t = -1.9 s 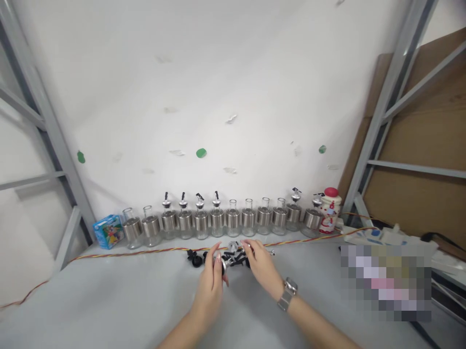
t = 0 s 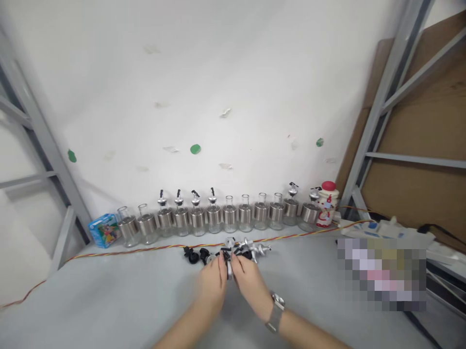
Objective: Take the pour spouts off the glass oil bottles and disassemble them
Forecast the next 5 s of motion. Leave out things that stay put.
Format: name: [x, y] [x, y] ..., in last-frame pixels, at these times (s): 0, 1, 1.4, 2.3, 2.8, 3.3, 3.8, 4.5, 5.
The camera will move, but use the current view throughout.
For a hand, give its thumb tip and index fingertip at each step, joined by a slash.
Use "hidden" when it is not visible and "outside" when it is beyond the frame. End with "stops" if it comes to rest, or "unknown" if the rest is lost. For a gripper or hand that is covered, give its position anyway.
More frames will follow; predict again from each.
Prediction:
glass oil bottle with steel sleeve: [309, 217] [309, 217] [309, 217] [309, 217] [309, 217] [309, 217] [306, 215] [228, 295] [224, 275]
silver pour spout: [229, 267] [230, 267] [224, 274] [229, 268] [238, 247] hidden hidden hidden hidden
silver pour spout: [315, 195] [315, 195] [315, 195] [315, 195] [315, 195] [315, 195] [312, 193] [233, 236] [236, 244]
black spout stopper: [226, 266] hidden hidden [224, 266] [199, 252] [200, 254] [199, 255] hidden hidden
right hand: [231, 256]/[234, 273] [232, 252]/[236, 273] [223, 279]/[228, 281] [229, 257]/[235, 274] [234, 252]/[239, 252] [302, 205]/[310, 196] [305, 196]/[313, 196] [234, 245]/[231, 244] [239, 242]/[235, 240]

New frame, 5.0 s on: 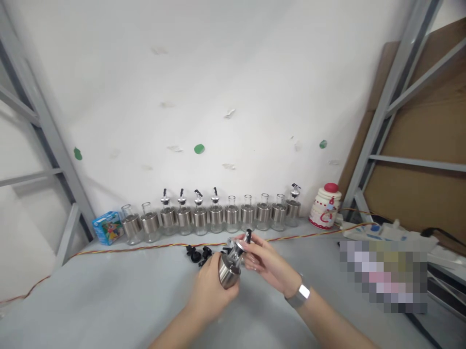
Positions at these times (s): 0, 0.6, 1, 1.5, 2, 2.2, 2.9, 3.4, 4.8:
glass oil bottle with steel sleeve: [227, 274] [231, 281] [229, 282] [229, 304] [224, 284] [223, 272] [298, 223] [308, 215] [311, 215]
silver pour spout: [242, 243] [253, 246] [245, 239] [256, 245] [241, 262] [238, 263] [222, 256] [225, 258] [234, 261]
left hand: [234, 279]/[229, 266] [236, 294]/[233, 273] [241, 289]/[234, 275] [240, 310]/[249, 298] [228, 266]/[234, 258] [228, 257]/[232, 255] [232, 259]/[229, 249] [229, 253]/[230, 256] [228, 265]/[229, 257]
right hand: [243, 242]/[238, 240] [239, 246]/[248, 250] [238, 241]/[244, 248] [252, 254]/[250, 242] [236, 273]/[229, 262] [239, 255]/[230, 249] [297, 202]/[299, 209] [305, 194]/[309, 201] [244, 251]/[246, 263]

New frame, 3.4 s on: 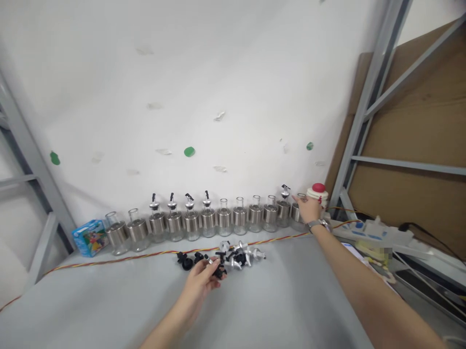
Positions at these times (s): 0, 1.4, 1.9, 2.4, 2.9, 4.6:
silver pour spout: [216, 266] [225, 268] [215, 267] [221, 279] [223, 279] [223, 269]
black spout stopper: hidden hidden hidden [216, 281] hidden [216, 268]
left hand: [221, 259]/[222, 261] [220, 271]/[221, 262] [214, 271]/[216, 255] [230, 283]/[228, 271] [225, 282]/[224, 278] [215, 258]/[220, 277]
right hand: [294, 195]/[298, 202] [236, 255]/[238, 268] [234, 253]/[230, 245] [227, 272]/[222, 273] [233, 263]/[228, 268] [227, 267]/[229, 278]

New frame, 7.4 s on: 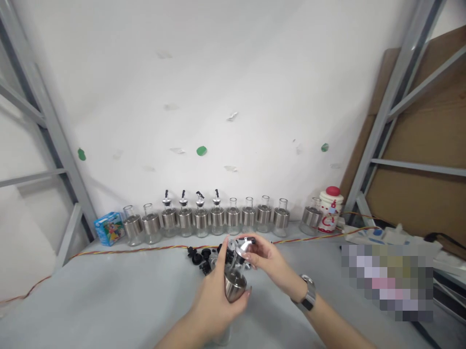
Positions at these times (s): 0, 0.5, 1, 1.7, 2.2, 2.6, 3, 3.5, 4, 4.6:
glass oil bottle with steel sleeve: [233, 287] [224, 267] [222, 265] [237, 290] [233, 312] [223, 288] [219, 280] [223, 277] [266, 221] [295, 217]
silver pour spout: [244, 247] [241, 247] [236, 241] [256, 250] [260, 252] [250, 243] [238, 276] [235, 278] [208, 254] [218, 258]
left hand: [244, 290]/[224, 242] [223, 274]/[219, 237] [218, 271]/[218, 239] [250, 308]/[247, 268] [247, 313]/[264, 306] [225, 265]/[234, 260] [220, 255]/[229, 259] [225, 257]/[225, 254] [210, 245]/[206, 234] [223, 248]/[221, 262]
right hand: [244, 254]/[239, 239] [247, 242]/[247, 246] [242, 247]/[248, 261] [247, 246]/[256, 266] [256, 248]/[251, 258] [246, 247]/[243, 232] [243, 278]/[228, 244] [222, 289]/[224, 255] [263, 229]/[265, 220] [291, 220]/[301, 214]

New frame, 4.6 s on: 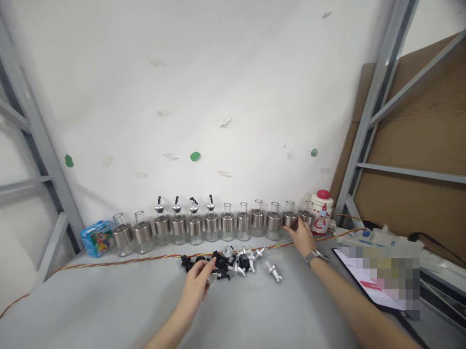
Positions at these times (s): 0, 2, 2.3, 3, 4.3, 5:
silver pour spout: [212, 267] [218, 286] [216, 286] [215, 285] [219, 282] [224, 285]
left hand: [218, 256]/[216, 271] [215, 264]/[219, 293] [215, 267]/[216, 295] [216, 263]/[218, 294] [218, 266]/[223, 273] [222, 270]/[227, 282]
right hand: [285, 225]/[295, 218] [226, 284]/[230, 294] [225, 284]/[233, 297] [226, 285]/[232, 298] [225, 279]/[224, 274] [231, 267]/[229, 279]

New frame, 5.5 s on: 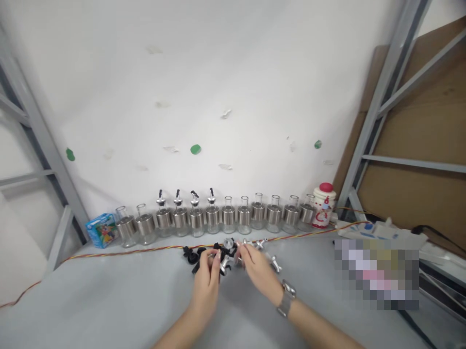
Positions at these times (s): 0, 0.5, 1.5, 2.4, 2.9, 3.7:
silver pour spout: [224, 264] [230, 269] [228, 265] [249, 245] hidden hidden
black spout stopper: [212, 262] [227, 269] [222, 268] [200, 248] hidden hidden
left hand: [218, 256]/[219, 256] [229, 272]/[225, 269] [220, 255]/[223, 274] [202, 244]/[198, 249] [212, 254]/[212, 248] [241, 307]/[244, 271]
right hand: [239, 245]/[237, 260] [231, 254]/[240, 275] [230, 260]/[235, 271] [246, 240]/[247, 247] [231, 228]/[225, 216] [203, 207]/[211, 205]

